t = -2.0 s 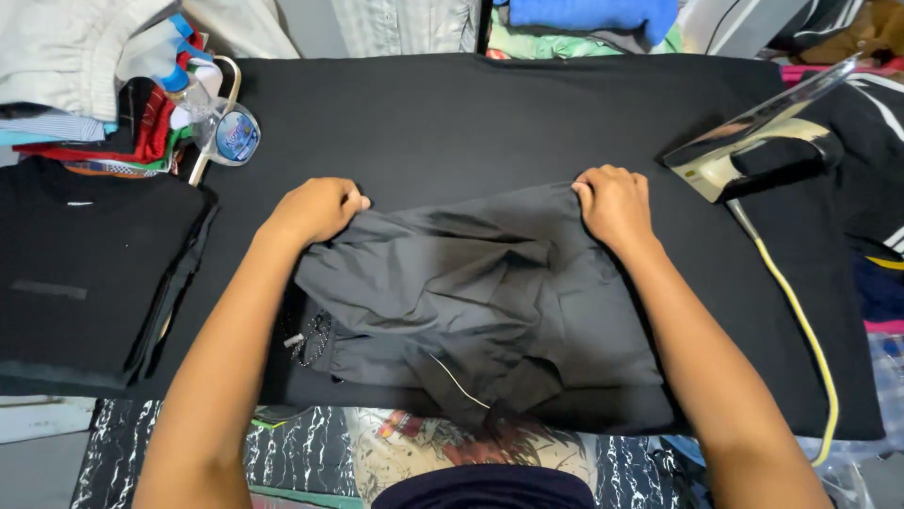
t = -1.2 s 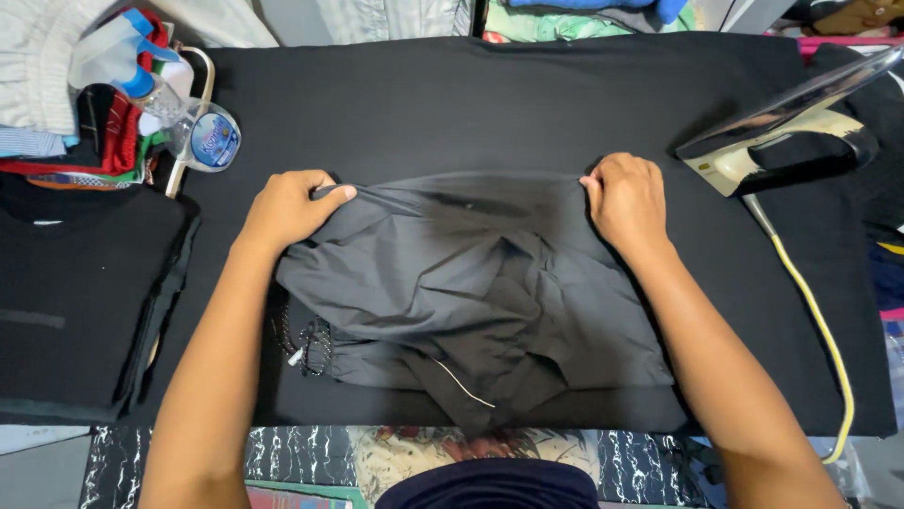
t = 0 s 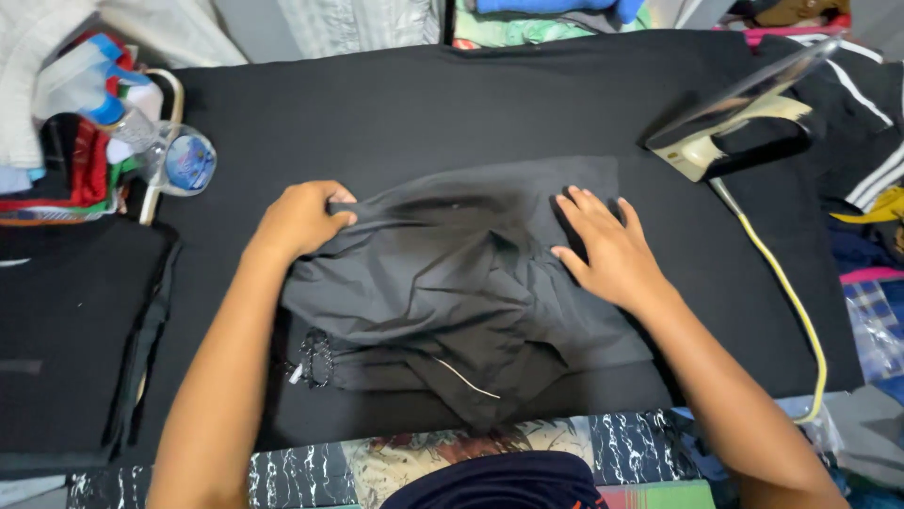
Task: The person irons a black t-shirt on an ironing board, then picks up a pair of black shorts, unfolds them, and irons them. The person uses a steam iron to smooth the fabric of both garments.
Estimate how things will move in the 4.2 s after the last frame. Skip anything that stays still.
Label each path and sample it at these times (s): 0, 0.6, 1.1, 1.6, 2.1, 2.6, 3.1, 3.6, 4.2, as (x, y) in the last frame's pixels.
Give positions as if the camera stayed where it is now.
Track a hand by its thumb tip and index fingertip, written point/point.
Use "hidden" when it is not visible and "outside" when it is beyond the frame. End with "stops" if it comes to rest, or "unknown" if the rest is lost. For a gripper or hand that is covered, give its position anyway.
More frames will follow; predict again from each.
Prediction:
dark grey drawstring shorts: (466, 283) (489, 279) (477, 278) (473, 279) (462, 275) (463, 276) (471, 277) stops
clothes iron with yellow cord: (734, 122) (734, 122) (734, 122) (734, 122) (734, 122) (734, 122) (734, 122) (734, 122) (739, 99)
left hand: (351, 218)/(349, 204) (402, 193)/(394, 190) (422, 178)/(409, 177) (445, 202)/(447, 195) (439, 213)/(444, 204) (439, 212)/(442, 206) (437, 210)/(444, 182) (471, 209)/(473, 176) (467, 210)/(465, 169)
right hand: (559, 254)/(561, 200) (573, 377)/(580, 319) (579, 304)/(590, 257) (573, 252)/(576, 210) (551, 232)/(560, 192) (552, 231)/(561, 190) (552, 237)/(567, 189) (738, 184)/(770, 173) (812, 76)/(779, 98)

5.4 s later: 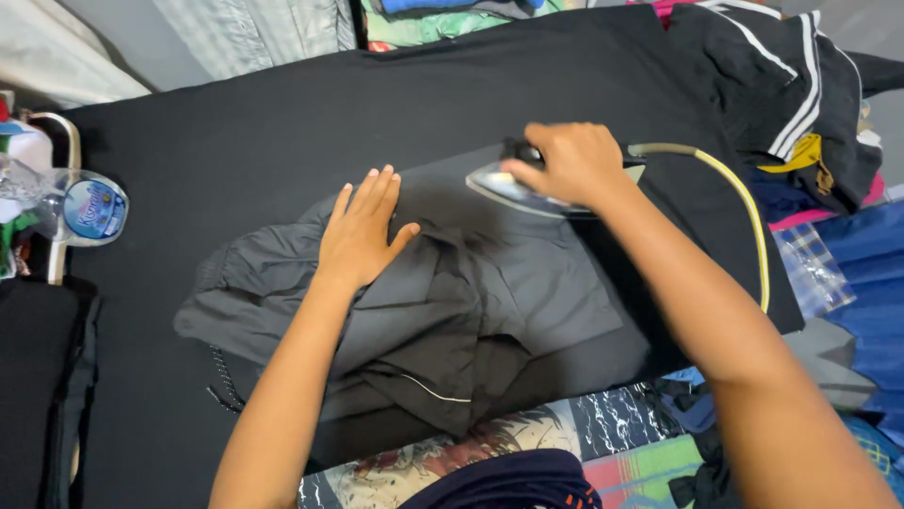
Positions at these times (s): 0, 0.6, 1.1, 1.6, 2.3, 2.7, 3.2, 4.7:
dark grey drawstring shorts: (421, 287) (421, 287) (421, 287) (421, 287) (398, 294) (397, 294) (393, 297) (389, 302)
clothes iron with yellow cord: (551, 184) (525, 207) (524, 195) (523, 201) (507, 194) (502, 195) (489, 201) (454, 195)
left hand: (418, 228)/(396, 179) (414, 226)/(394, 180) (409, 220)/(387, 179) (324, 206)/(301, 188) (302, 227)/(279, 226) (287, 221)/(270, 231) (280, 228)/(279, 232) (268, 246)/(254, 244)
right hand: (510, 169)/(541, 154) (482, 188)/(512, 175) (479, 185)/(513, 174) (477, 199)/(510, 185) (456, 184)/(493, 176) (453, 189)/(487, 178) (439, 198)/(474, 185) (402, 188)/(433, 176)

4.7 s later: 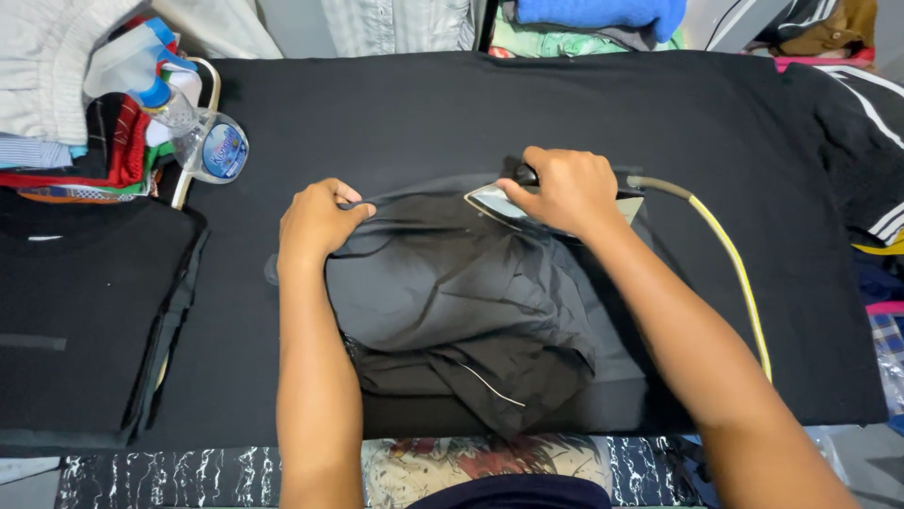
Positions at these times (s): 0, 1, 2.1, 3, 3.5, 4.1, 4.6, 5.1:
clothes iron with yellow cord: (551, 205) (514, 204) (481, 193) (463, 194) (446, 189) (459, 188) (584, 191) (588, 185)
left hand: (370, 213)/(356, 207) (363, 206)/(351, 213) (355, 210)/(338, 205) (332, 227)/(322, 215) (337, 212)/(330, 213) (338, 219)/(329, 213) (338, 222)/(330, 219) (457, 212)/(442, 172)
right hand: (506, 187)/(538, 183) (465, 197)/(491, 181) (429, 186)/(453, 168) (404, 194)/(430, 172) (388, 186)/(413, 165) (403, 174)/(427, 152) (538, 166)/(567, 153) (545, 164)/(573, 152)

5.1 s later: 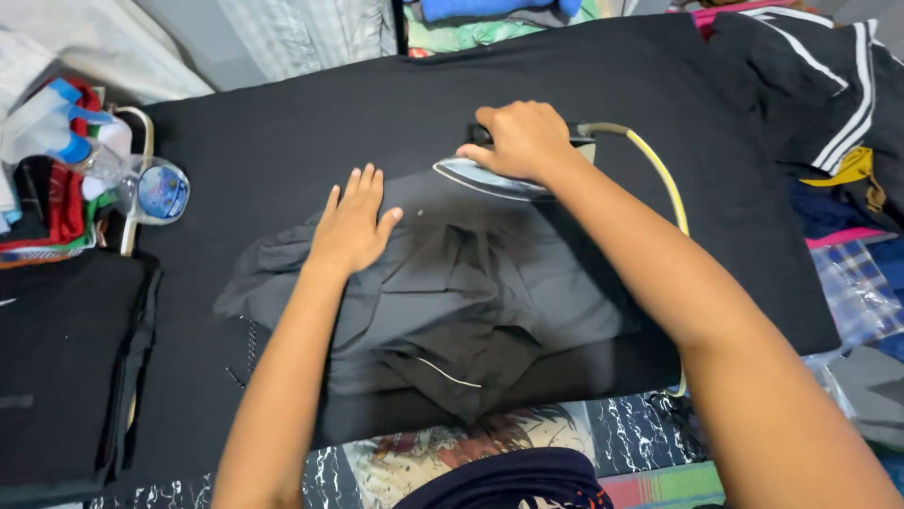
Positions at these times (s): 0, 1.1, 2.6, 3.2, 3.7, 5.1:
clothes iron with yellow cord: (514, 164) (567, 172) (513, 187) (557, 191) (514, 195) (630, 210)
left hand: (395, 212)/(377, 178) (399, 224)/(377, 186) (403, 228)/(376, 187) (406, 223)/(357, 184) (387, 212)/(347, 187) (379, 213)/(341, 183)
right hand: (469, 151)/(495, 136) (520, 160)/(554, 151) (464, 174)/(490, 166) (511, 177)/(543, 169) (467, 184)/(496, 177) (602, 171)/(640, 167)

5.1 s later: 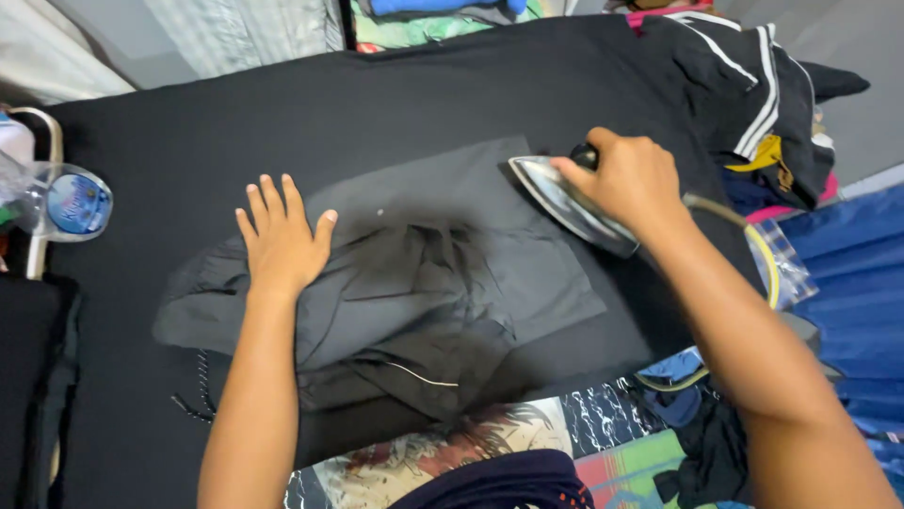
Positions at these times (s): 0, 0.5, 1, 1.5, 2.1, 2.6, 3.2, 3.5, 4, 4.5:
clothes iron with yellow cord: (586, 202) (564, 247) (577, 262) (573, 285) (562, 283) (554, 286) (540, 301) (540, 292) (525, 303) (520, 313)
left hand: (332, 215)/(287, 183) (487, 333)/(465, 246) (472, 379)/(483, 344) (382, 260)/(401, 255) (338, 158)/(357, 154) (333, 285)/(269, 212) (285, 333)/(250, 321) (291, 406)/(257, 409) (308, 410)/(249, 390) (291, 405)/(248, 387)
right hand: (559, 164)/(593, 160) (539, 203)/(562, 196) (539, 225)/(573, 221) (527, 269)/(557, 265) (515, 270)/(550, 268) (508, 274)/(545, 271) (502, 298)/(532, 295) (501, 285)/(541, 287) (490, 314)/(522, 308) (479, 322)/(509, 318)

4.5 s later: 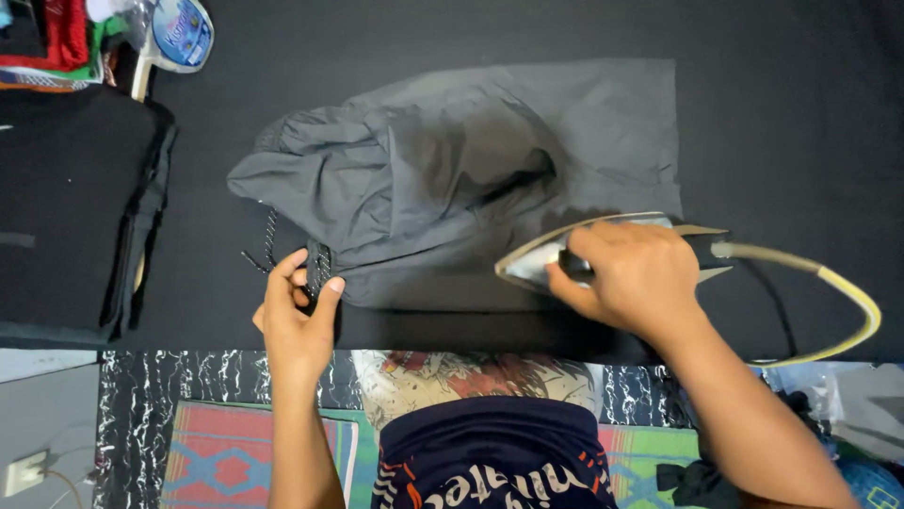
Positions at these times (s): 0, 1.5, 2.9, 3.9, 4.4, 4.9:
clothes iron with yellow cord: (600, 260) (582, 268) (652, 235) (669, 215) (685, 194) (675, 244)
left hand: (340, 284)/(304, 256) (417, 309)/(405, 285) (542, 318)/(536, 246) (543, 328)/(534, 254) (560, 318)/(563, 248) (528, 344)/(534, 274)
right hand: (552, 257)/(587, 262) (534, 275)/(567, 266) (627, 196)/(661, 194) (652, 171)/(687, 174) (669, 130)/(716, 137) (639, 209)/(679, 209)

